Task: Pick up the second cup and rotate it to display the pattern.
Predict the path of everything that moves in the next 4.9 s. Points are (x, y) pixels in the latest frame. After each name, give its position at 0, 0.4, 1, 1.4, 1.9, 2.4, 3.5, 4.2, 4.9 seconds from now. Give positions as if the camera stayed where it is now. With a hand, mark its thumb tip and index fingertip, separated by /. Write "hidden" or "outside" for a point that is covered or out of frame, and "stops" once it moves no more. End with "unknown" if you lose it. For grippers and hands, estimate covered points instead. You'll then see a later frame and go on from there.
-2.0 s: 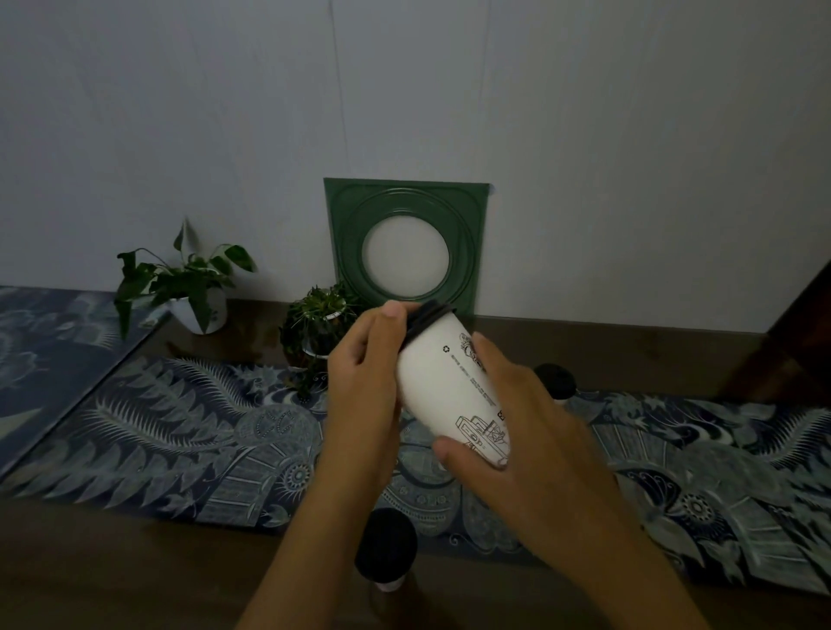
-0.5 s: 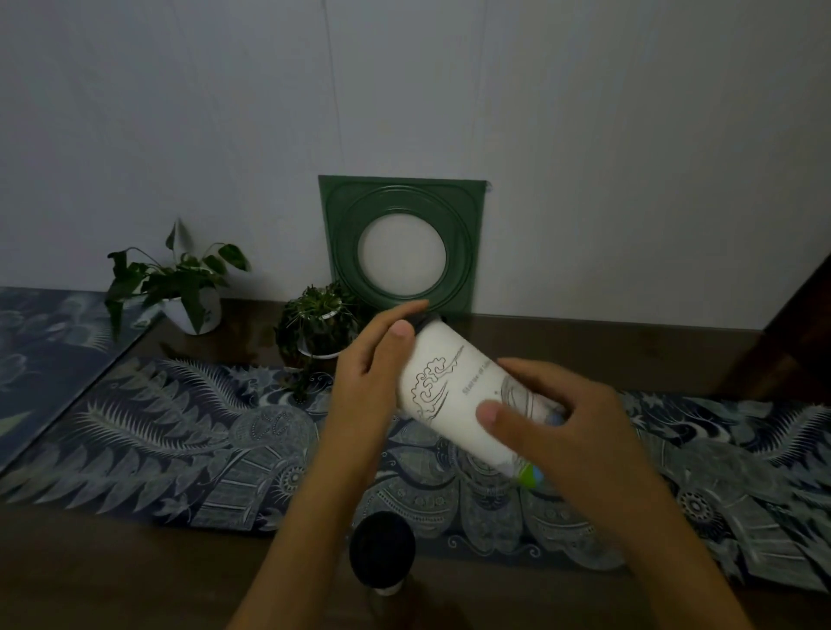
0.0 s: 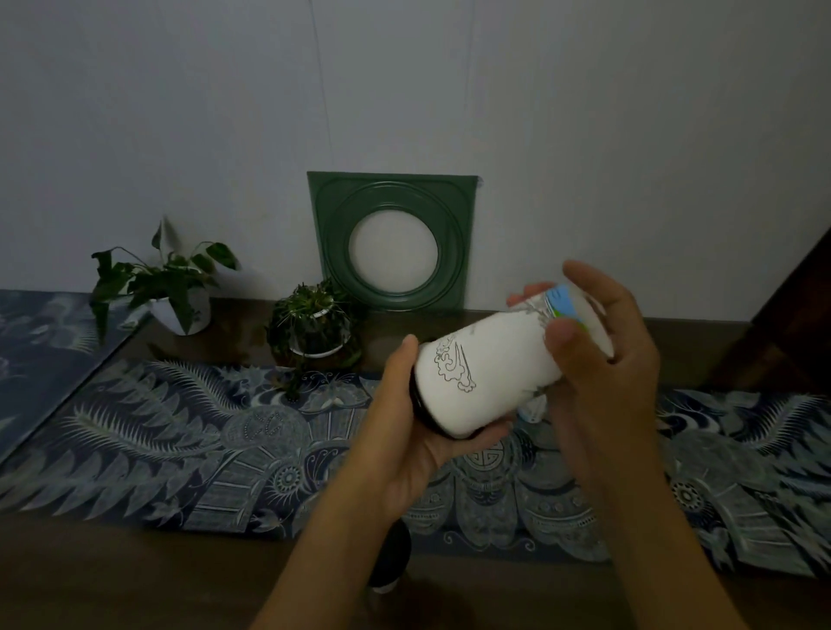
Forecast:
white printed paper cup with black lid: (504, 365) (500, 355) (482, 329) (489, 330) (497, 330) (514, 322) (504, 326) (519, 324) (524, 331)
left hand: (424, 340)/(477, 352) (443, 350)/(519, 381) (410, 334)/(491, 346) (411, 337)/(488, 346) (411, 325)/(493, 339) (407, 330)/(474, 324) (388, 342)/(451, 324) (402, 332)/(481, 323) (418, 324)/(510, 342)
right hand: (545, 321)/(564, 268) (515, 313)/(505, 277) (485, 285)/(491, 240) (485, 296)/(501, 254) (499, 291)/(503, 242) (508, 284)/(528, 245) (493, 300)/(520, 252) (507, 301)/(523, 248) (524, 306)/(527, 242)

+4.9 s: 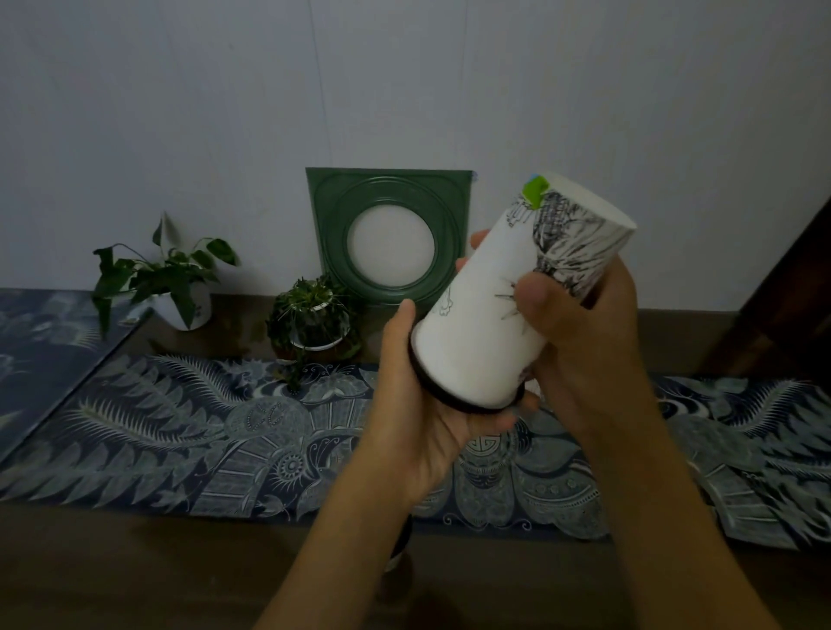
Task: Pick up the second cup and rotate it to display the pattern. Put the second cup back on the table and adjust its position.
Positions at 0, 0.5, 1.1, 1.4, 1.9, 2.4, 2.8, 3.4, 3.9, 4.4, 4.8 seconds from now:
white printed paper cup with black lid: (514, 296) (521, 296) (533, 310) (501, 314) (512, 371) (508, 483) (504, 535) (496, 551) (492, 544) stops
left hand: (418, 299)/(504, 316) (404, 309)/(467, 294) (445, 320)/(480, 316) (436, 322)/(458, 316) (454, 370)/(479, 358) (483, 474)/(496, 471) (476, 528)/(482, 523) (470, 541)/(477, 536) (491, 509)/(471, 468) (539, 389)/(512, 332) (553, 381)/(528, 341)
right hand: (513, 268)/(518, 222) (537, 271)/(532, 219) (543, 274)/(549, 247) (508, 335)/(566, 257) (540, 402)/(550, 348) (547, 468)/(527, 474) (535, 520)/(522, 525) (527, 533)/(515, 542) (534, 508)/(556, 472) (582, 400)/(621, 350) (574, 385)/(609, 349)

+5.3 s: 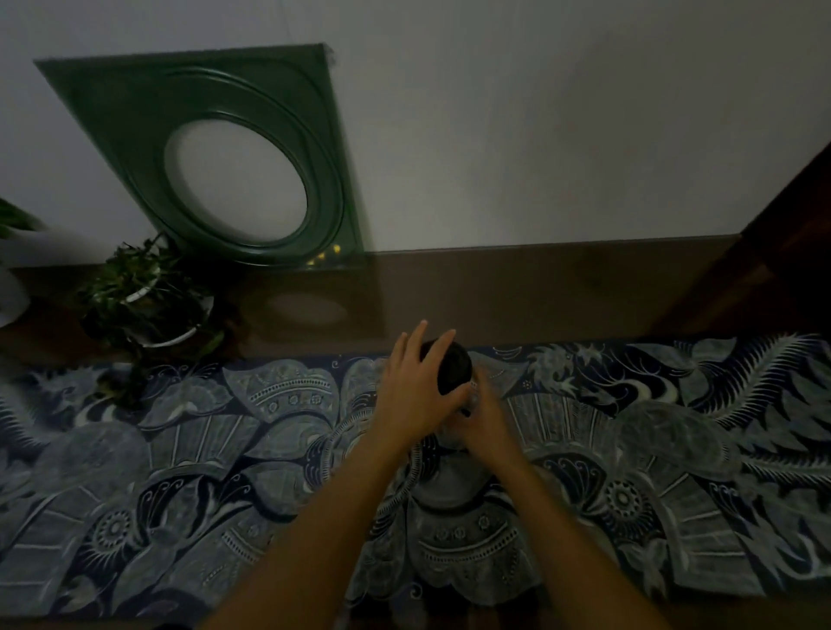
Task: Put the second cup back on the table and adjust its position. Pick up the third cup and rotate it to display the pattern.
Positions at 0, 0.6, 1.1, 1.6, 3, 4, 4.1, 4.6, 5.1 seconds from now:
white printed paper cup with black lid: (451, 374) (443, 387) (426, 441) outside hidden hidden hidden hidden hidden
left hand: (469, 384)/(450, 330) (461, 392)/(450, 335) (368, 396)/(381, 362) (176, 626)/(329, 598) unknown
right hand: (436, 410)/(459, 361) (426, 427)/(435, 378) (420, 499)/(443, 394) outside unknown

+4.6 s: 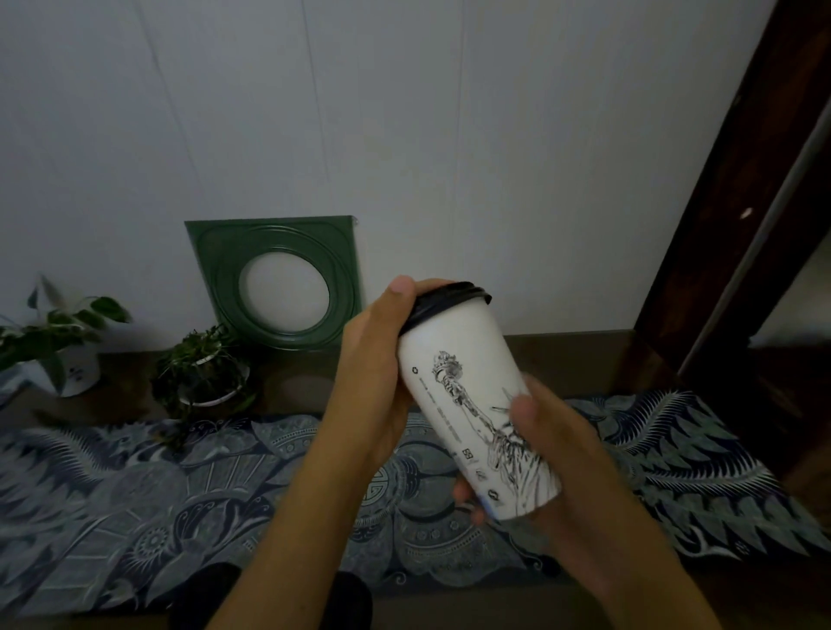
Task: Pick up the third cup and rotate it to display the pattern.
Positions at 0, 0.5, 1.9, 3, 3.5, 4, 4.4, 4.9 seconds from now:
white printed paper cup with black lid: (476, 400) (472, 395) (465, 394) (462, 402) (468, 394) (482, 417) (479, 397) (481, 406)
left hand: (408, 275)/(456, 283) (401, 275)/(448, 279) (406, 286)/(447, 298) (390, 282)/(437, 287) (417, 293)/(448, 294) (403, 294)/(454, 294) (417, 289)/(453, 292) (409, 294)/(453, 289)
right hand: (500, 408)/(462, 375) (492, 431)/(488, 351) (426, 459)/(484, 337) (460, 444)/(482, 334) (439, 453)/(490, 333) (519, 424)/(452, 401) (455, 469)/(498, 340) (520, 406)/(490, 375)

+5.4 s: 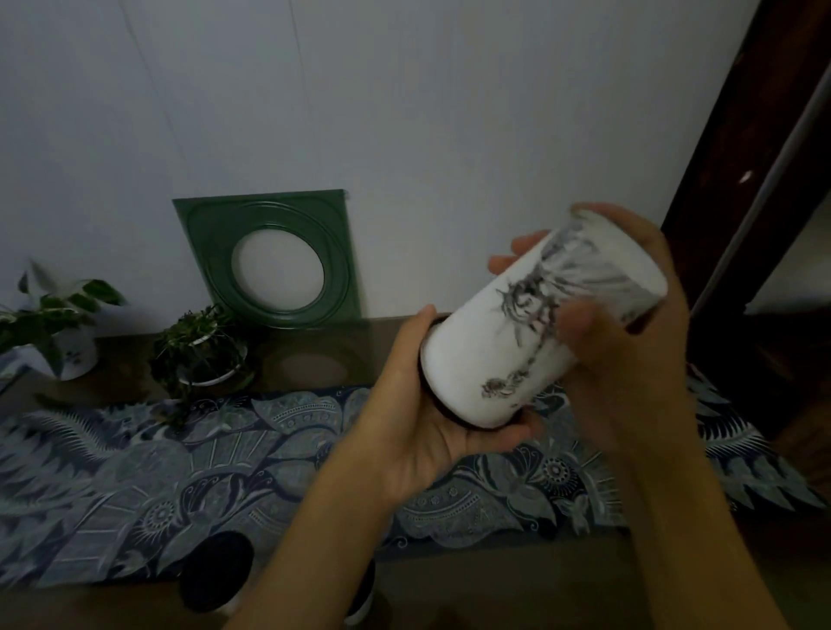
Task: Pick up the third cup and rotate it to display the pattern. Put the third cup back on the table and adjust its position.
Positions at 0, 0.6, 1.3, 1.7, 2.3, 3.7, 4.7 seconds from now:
white printed paper cup with black lid: (535, 325) (530, 297) (540, 302) (550, 324) (554, 306) (536, 322) (512, 465)
left hand: (452, 309)/(517, 344) (411, 307)/(486, 301) (422, 306)/(497, 311) (464, 315)/(554, 355) (434, 303)/(520, 320) (483, 347)/(475, 320) (475, 457)/(487, 434)
right hand: (565, 294)/(572, 219) (528, 228)/(556, 201) (541, 257)/(548, 228) (591, 266)/(541, 217) (583, 248)/(550, 209) (566, 305)/(579, 244) (551, 464)/(531, 428)

